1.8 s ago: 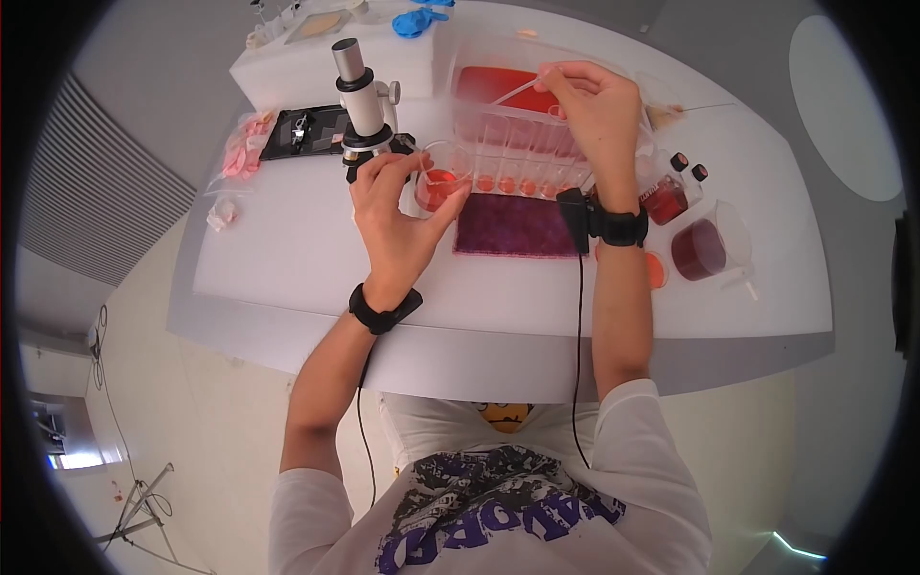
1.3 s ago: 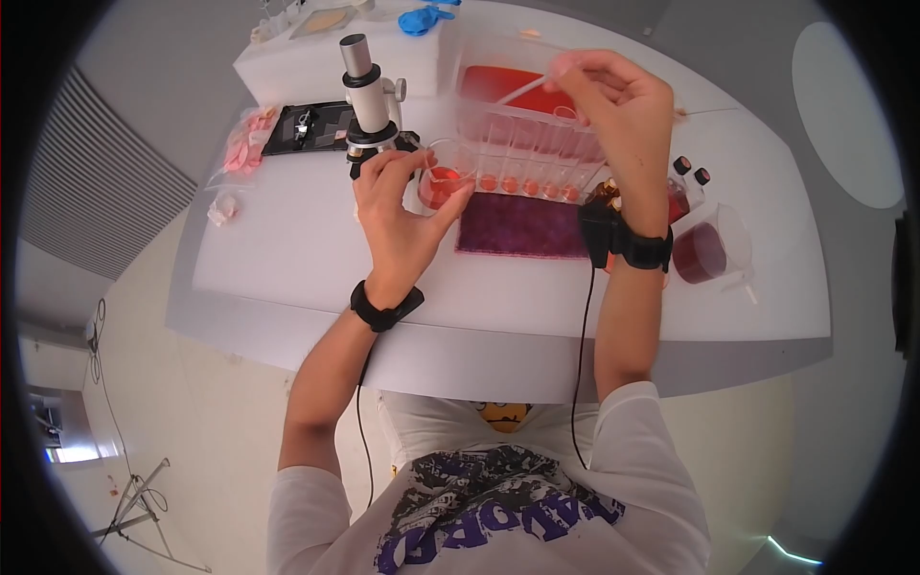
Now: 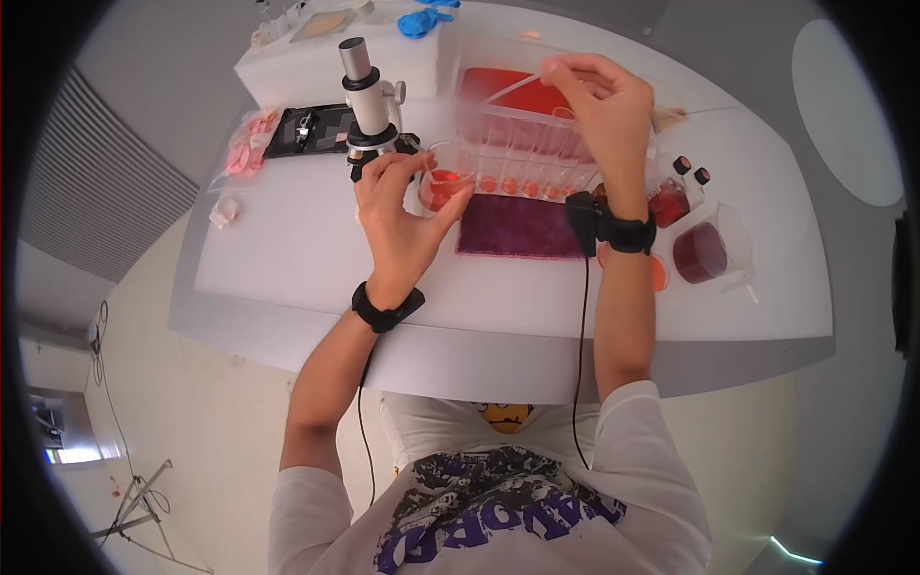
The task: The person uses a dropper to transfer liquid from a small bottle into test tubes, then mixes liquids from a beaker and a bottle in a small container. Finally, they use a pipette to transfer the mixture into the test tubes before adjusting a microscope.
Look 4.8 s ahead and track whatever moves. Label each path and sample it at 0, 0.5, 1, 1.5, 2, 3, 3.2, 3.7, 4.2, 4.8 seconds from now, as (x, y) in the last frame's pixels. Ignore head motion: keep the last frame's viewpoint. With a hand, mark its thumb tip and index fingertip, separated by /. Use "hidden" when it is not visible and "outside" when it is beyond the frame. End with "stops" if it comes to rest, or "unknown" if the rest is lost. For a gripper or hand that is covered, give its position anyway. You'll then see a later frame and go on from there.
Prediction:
clear plastic pipette: (509, 91) (477, 139) (515, 92) (511, 88) (482, 137) (514, 90) (475, 148) (508, 105) (509, 100) (468, 151)
right hand: (548, 68)/(552, 66) (494, 112)/(500, 109) (564, 67)/(560, 72) (554, 66)/(555, 65) (502, 108)/(507, 112) (555, 72)/(552, 67) (496, 122)/(498, 116) (554, 76)/(547, 84) (553, 79)/(551, 83) (489, 128)/(498, 125)

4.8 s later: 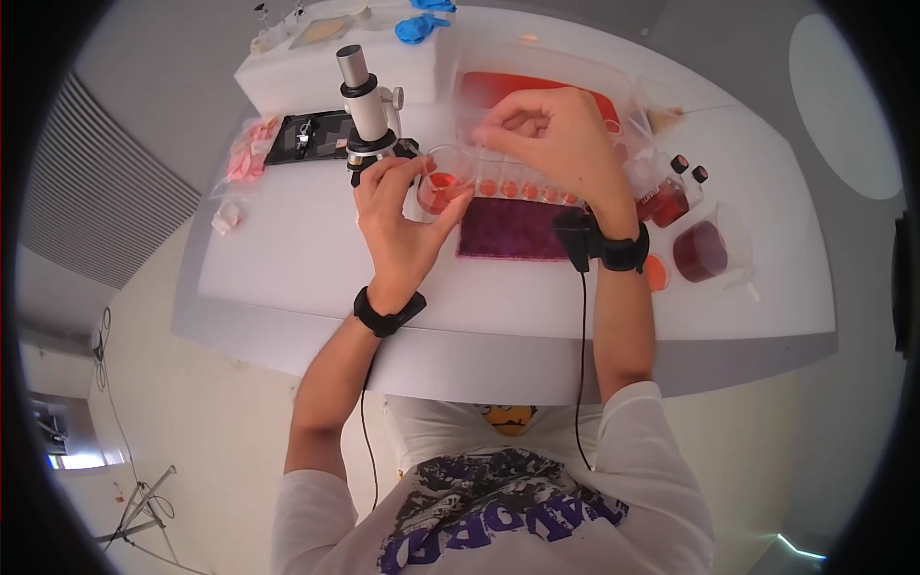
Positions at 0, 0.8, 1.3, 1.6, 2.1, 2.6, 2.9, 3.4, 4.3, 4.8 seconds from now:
clear plastic pipette: (466, 155) (542, 103) (522, 112) (469, 150) (544, 95) (543, 105) (515, 123) (504, 130) (541, 97) (484, 145)
right hand: (486, 132)/(495, 128) (582, 78)/(583, 87) (555, 84)/(556, 81) (485, 131)/(496, 129) (584, 74)/(582, 85) (577, 79)/(582, 88) (553, 91)/(557, 91) (534, 102)/(536, 109) (575, 79)/(585, 83) (499, 122)/(512, 128)

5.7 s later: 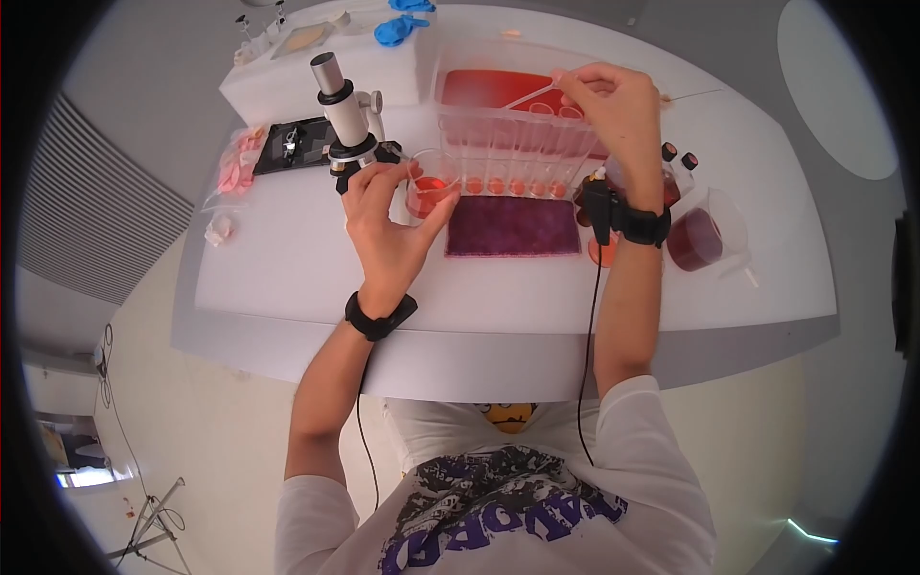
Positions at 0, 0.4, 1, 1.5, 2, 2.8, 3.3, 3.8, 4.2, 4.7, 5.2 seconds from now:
clear plastic pipette: (523, 101) (464, 151) (516, 102) (517, 99) (455, 163) (518, 102) (515, 97) (482, 145) (539, 96) stops
right hand: (559, 77)/(566, 84) (484, 127)/(495, 120) (557, 78)/(558, 90) (551, 78)/(558, 83) (481, 157)/(485, 145) (556, 81)/(547, 84) (552, 80)/(543, 79) (503, 118)/(500, 122) (583, 77)/(573, 84) (570, 84)/(570, 89) (569, 85)/(570, 79)

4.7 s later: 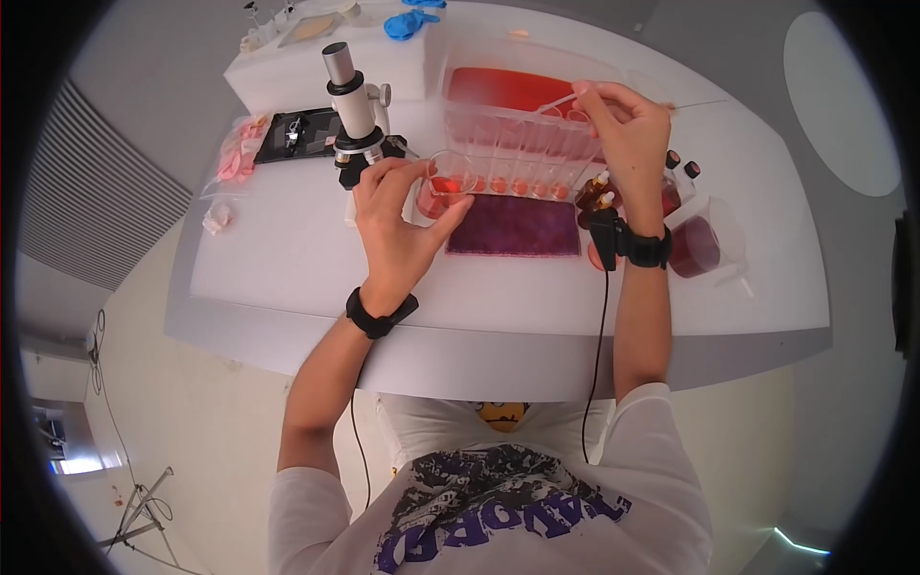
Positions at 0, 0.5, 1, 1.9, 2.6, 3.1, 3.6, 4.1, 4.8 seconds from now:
clear plastic pipette: (549, 106) (546, 101) (488, 149) (544, 114) (488, 156) (520, 125) (553, 107) (539, 113) (537, 114)
right hand: (581, 88)/(581, 93) (581, 88)/(581, 83) (505, 137)/(505, 136) (577, 93)/(579, 98) (514, 139)/(509, 130) (560, 100)/(553, 110) (587, 90)/(587, 94) (574, 92)/(577, 95) (569, 95)/(573, 95)

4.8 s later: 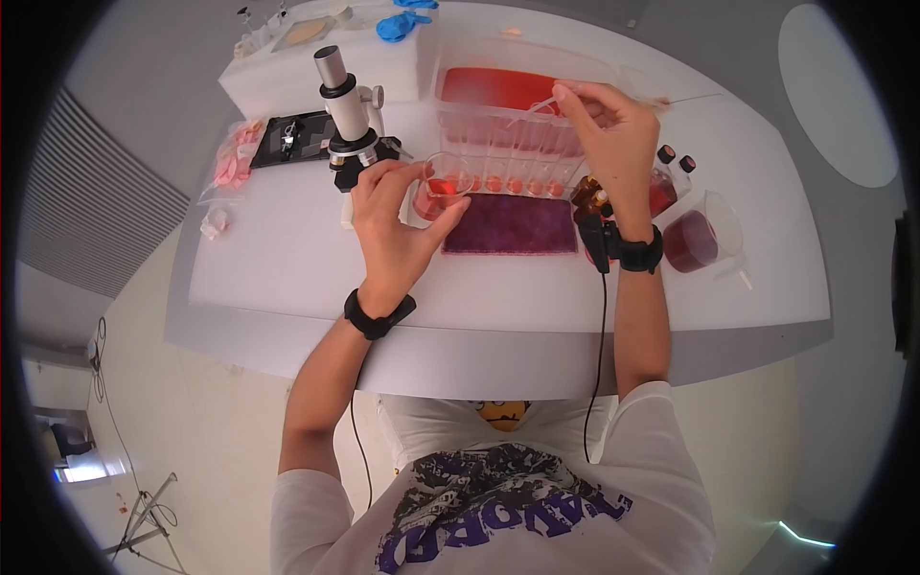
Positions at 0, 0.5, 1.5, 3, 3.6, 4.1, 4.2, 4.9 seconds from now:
clear plastic pipette: (529, 112) (466, 167) (539, 103) (539, 108) (514, 124) (503, 134) (513, 122) (532, 113)
right hand: (560, 92)/(565, 91) (485, 153)/(488, 146) (573, 87)/(573, 88) (573, 88)/(570, 91) (554, 101)/(552, 95) (532, 108)/(527, 111) (556, 97)/(546, 106) (564, 93)/(563, 91)

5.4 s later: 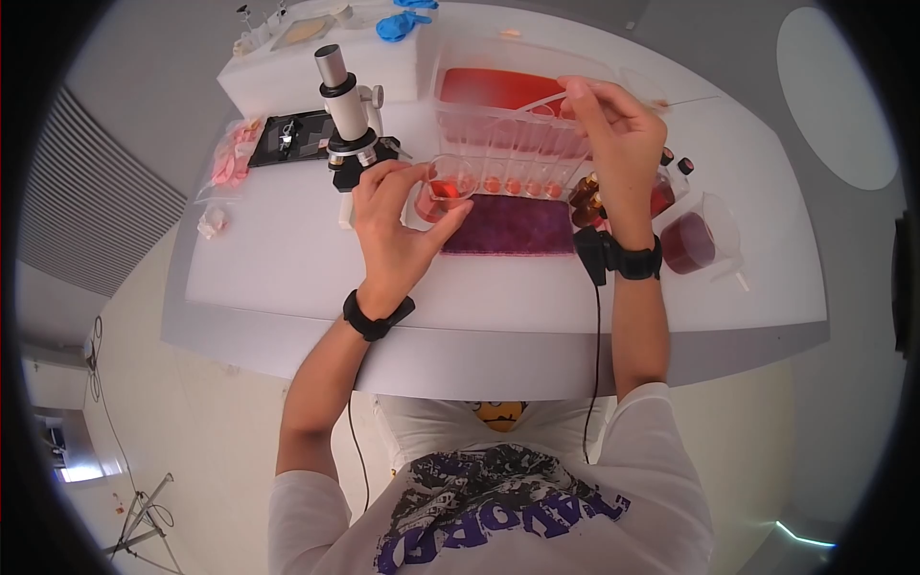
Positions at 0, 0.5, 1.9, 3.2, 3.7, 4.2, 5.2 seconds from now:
clear plastic pipette: (539, 103) (471, 165) (584, 98) (521, 138) (509, 152) (569, 104) (556, 114)
small glass beaker of red liquid: (446, 188) (447, 189) (486, 169) (481, 173) (481, 175) (486, 172) (489, 176)
left hand: (456, 203)/(428, 173) (457, 204)/(429, 172) (498, 181)/(477, 151) (495, 183)/(470, 151) (498, 185)/(473, 152) (509, 187)/(478, 153) (508, 190)/(483, 158)
right hand: (566, 93)/(564, 84) (487, 153)/(490, 148) (622, 83)/(615, 85) (543, 111)/(543, 114) (525, 126)/(527, 124) (607, 85)/(595, 92) (598, 91)/(592, 87)

